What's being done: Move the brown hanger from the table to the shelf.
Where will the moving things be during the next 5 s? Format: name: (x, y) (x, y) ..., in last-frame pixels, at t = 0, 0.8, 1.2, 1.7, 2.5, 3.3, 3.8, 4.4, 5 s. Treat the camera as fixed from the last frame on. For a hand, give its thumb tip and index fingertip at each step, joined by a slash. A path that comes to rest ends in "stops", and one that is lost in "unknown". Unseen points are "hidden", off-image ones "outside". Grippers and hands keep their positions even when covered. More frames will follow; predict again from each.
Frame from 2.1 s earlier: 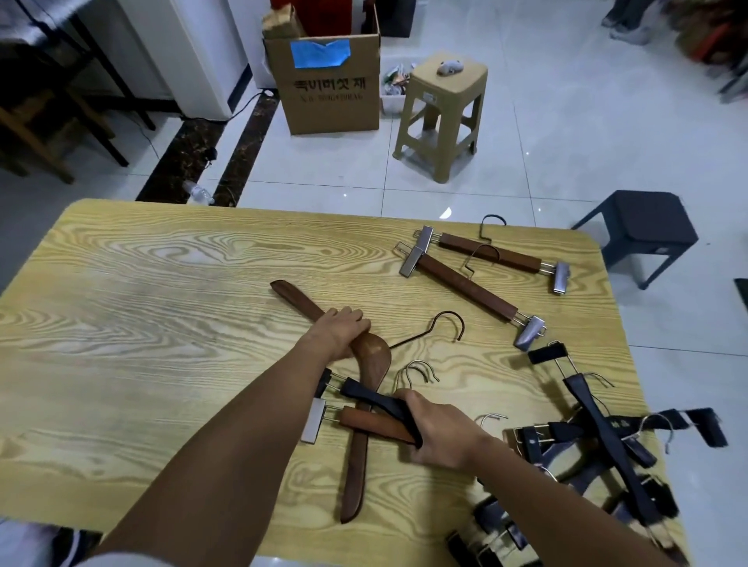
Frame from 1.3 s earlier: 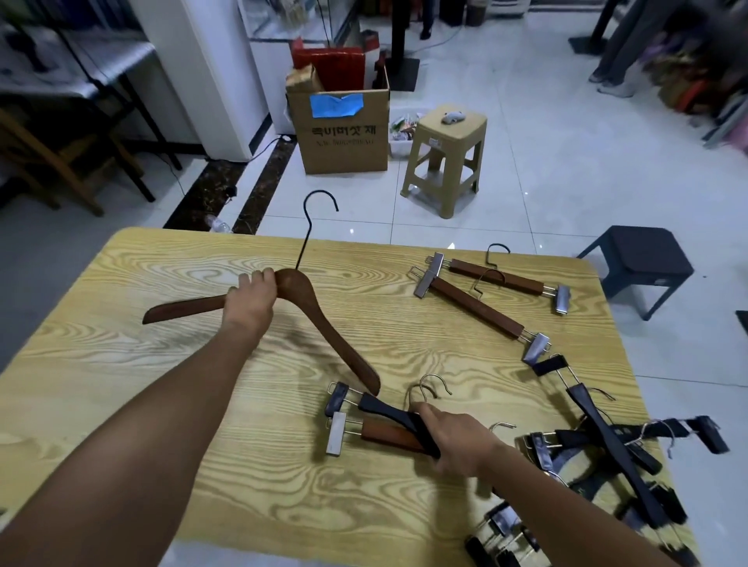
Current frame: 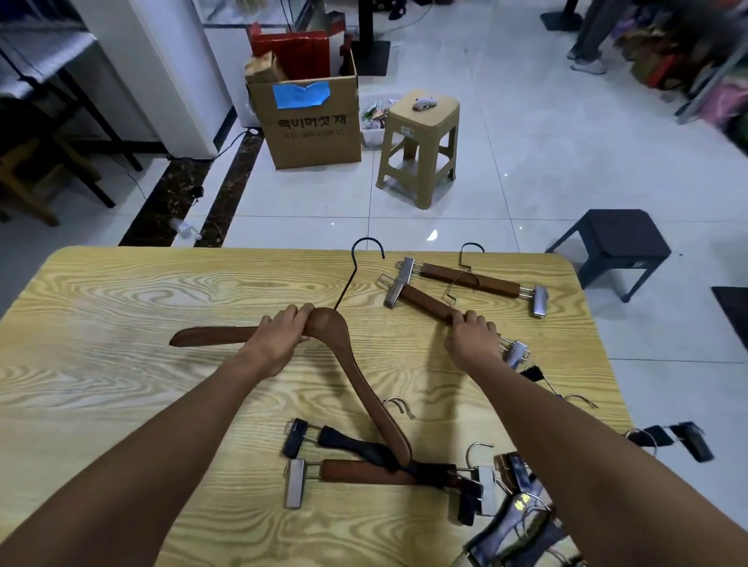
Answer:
brown wooden coat hanger: (327, 326) (346, 337) (314, 328) (169, 387) hidden hidden hidden hidden hidden
brown wooden clip hanger: (448, 314) (450, 314) (461, 284) (347, 251) hidden hidden hidden hidden hidden
left hand: (299, 333)/(309, 302) (344, 347)/(328, 321) (319, 347)/(290, 319) (176, 419)/(112, 402) unknown
right hand: (453, 333)/(457, 313) (473, 322)/(465, 308) (452, 286)/(471, 279) (338, 270)/(368, 253) unknown

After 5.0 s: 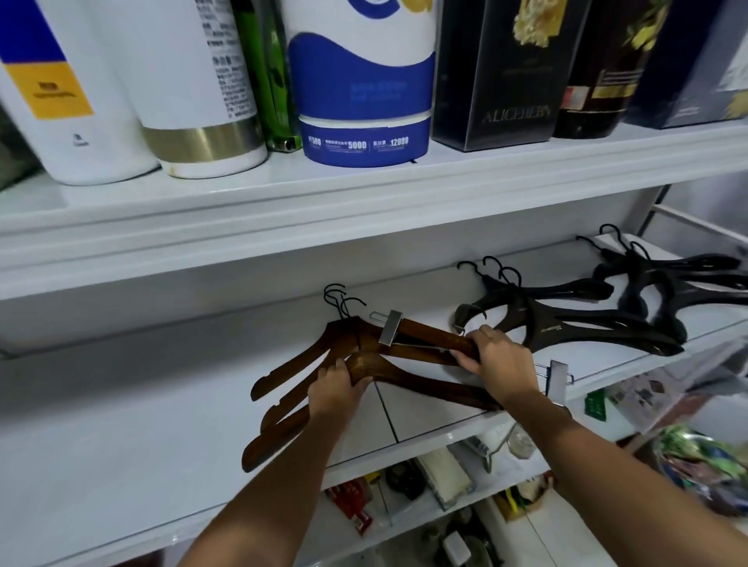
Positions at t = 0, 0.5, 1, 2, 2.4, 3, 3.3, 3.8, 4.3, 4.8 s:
brown wooden clip hanger: (464, 345) (460, 337) (391, 332) (155, 417) (119, 420) (93, 426) (64, 448) (64, 448) hidden hidden
left hand: (371, 371)/(342, 363) (364, 367)/(343, 360) (299, 404)/(299, 378) (61, 444)/(63, 396) (36, 456)/(43, 409) (37, 440)/(45, 395) (75, 413)/(80, 363) (276, 362)/(286, 311) (664, 436)/(678, 372) outside
right hand: (453, 348)/(469, 339) (445, 337)/(462, 330) (375, 332)/(392, 321) (162, 417)/(182, 390) (135, 416)/(159, 395) (120, 419)/(137, 391) (142, 389)/(128, 364) (319, 357)/(319, 311) outside outside

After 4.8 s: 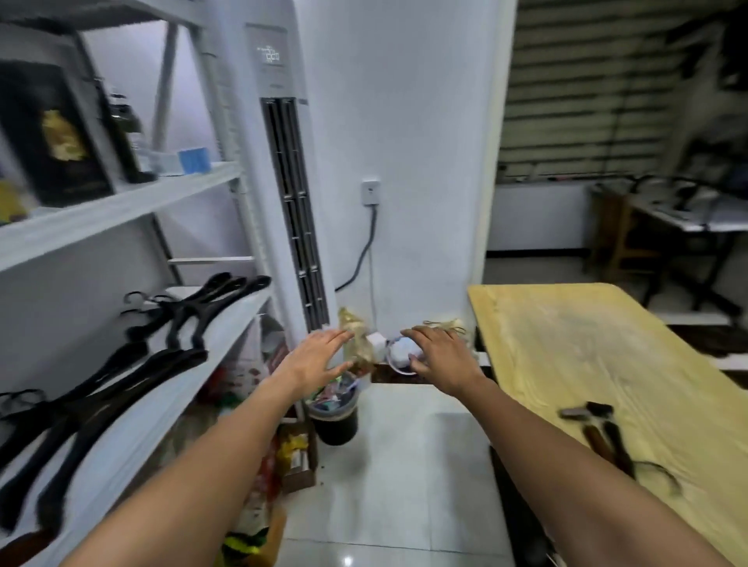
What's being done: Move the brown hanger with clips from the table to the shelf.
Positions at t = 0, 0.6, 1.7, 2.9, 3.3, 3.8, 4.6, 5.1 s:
brown wooden clip hanger: (600, 444) hidden (613, 441) (610, 459) (648, 419) outside outside outside
black plastic clip hanger: (621, 454) (621, 454) (621, 454) (700, 484) stops
left hand: (352, 361)/(353, 326) (514, 346)/(524, 323) (601, 445)/(616, 438) (597, 459)/(618, 460) (636, 428)/(651, 426) (736, 459)/(747, 453) outside outside
right hand: (409, 356)/(402, 331) (554, 371)/(555, 349) (630, 467)/(649, 465) (710, 502)/(719, 500) (737, 495)/outside outside outside outside

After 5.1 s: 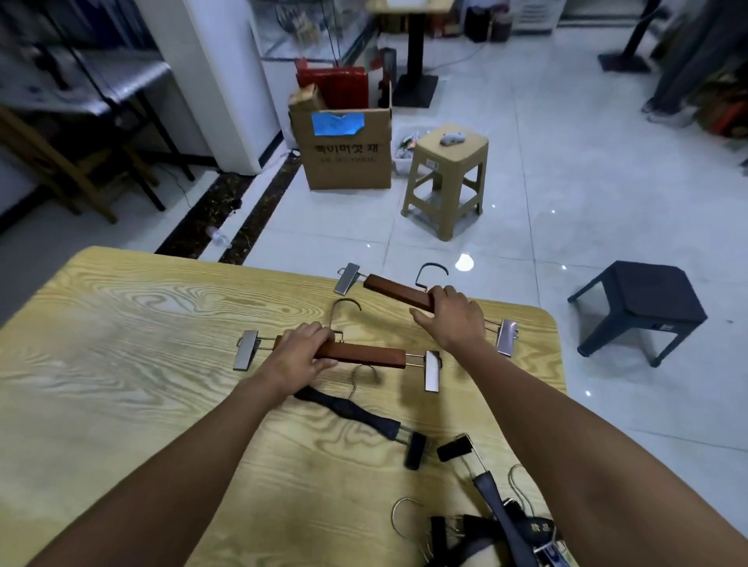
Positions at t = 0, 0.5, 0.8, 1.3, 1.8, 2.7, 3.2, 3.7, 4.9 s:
brown wooden clip hanger: (340, 351) (207, 459) outside hidden hidden hidden hidden hidden hidden
brown wooden clip hanger: (423, 300) (336, 319) (211, 365) outside hidden hidden hidden hidden hidden
left hand: (338, 357)/(334, 335) (213, 452)/(205, 422) outside/(30, 561) outside unknown
right hand: (414, 306)/(433, 296) (309, 353)/(340, 322) (145, 447)/(200, 390) unknown

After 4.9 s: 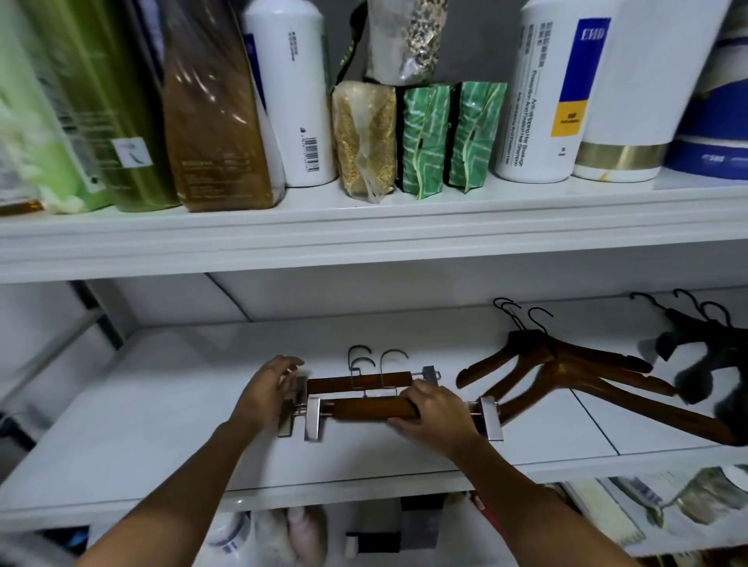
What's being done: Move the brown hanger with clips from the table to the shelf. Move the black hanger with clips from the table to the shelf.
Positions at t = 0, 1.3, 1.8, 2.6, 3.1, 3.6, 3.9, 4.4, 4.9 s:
brown wooden clip hanger: (400, 408) (372, 431) hidden hidden hidden hidden hidden hidden hidden
left hand: (290, 376)/(301, 366) (359, 391)/(355, 363) (567, 342)/(568, 313) outside unknown
right hand: (387, 416)/(398, 395) (380, 407)/(390, 368) (612, 340)/(612, 307) unknown

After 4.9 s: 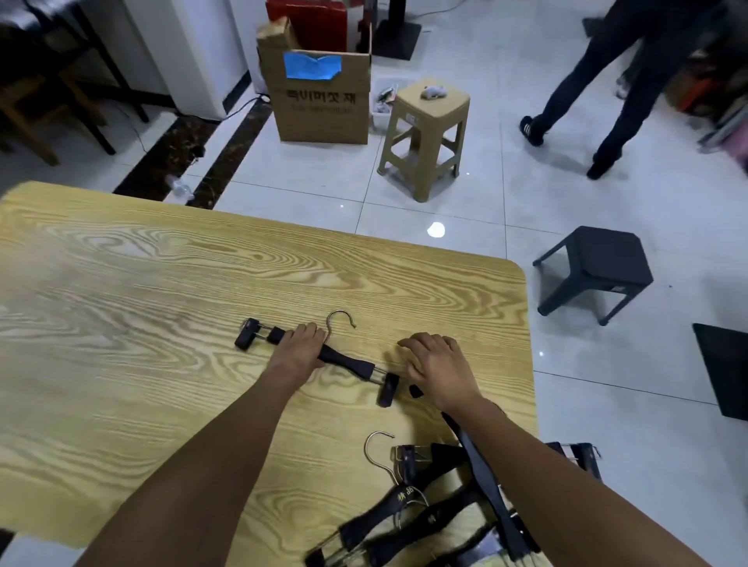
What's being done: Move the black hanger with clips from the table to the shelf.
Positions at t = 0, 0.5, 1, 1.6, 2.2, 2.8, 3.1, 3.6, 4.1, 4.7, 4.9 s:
black plastic clip hanger: (323, 352) (304, 366) (342, 455) (354, 517) outside hidden hidden hidden hidden hidden hidden
black plastic clip hanger: (483, 474) (483, 474) (483, 472) (482, 471) (464, 427) outside hidden hidden hidden hidden hidden
left hand: (324, 358)/(320, 335) (309, 372)/(302, 362) (349, 450)/(334, 441) (359, 509)/(339, 491) outside/(242, 555) unknown
right hand: (407, 357)/(400, 340) (432, 370)/(424, 350) (489, 461)/(489, 437) (512, 503)/(498, 451) (483, 449)/(482, 420) outside unknown

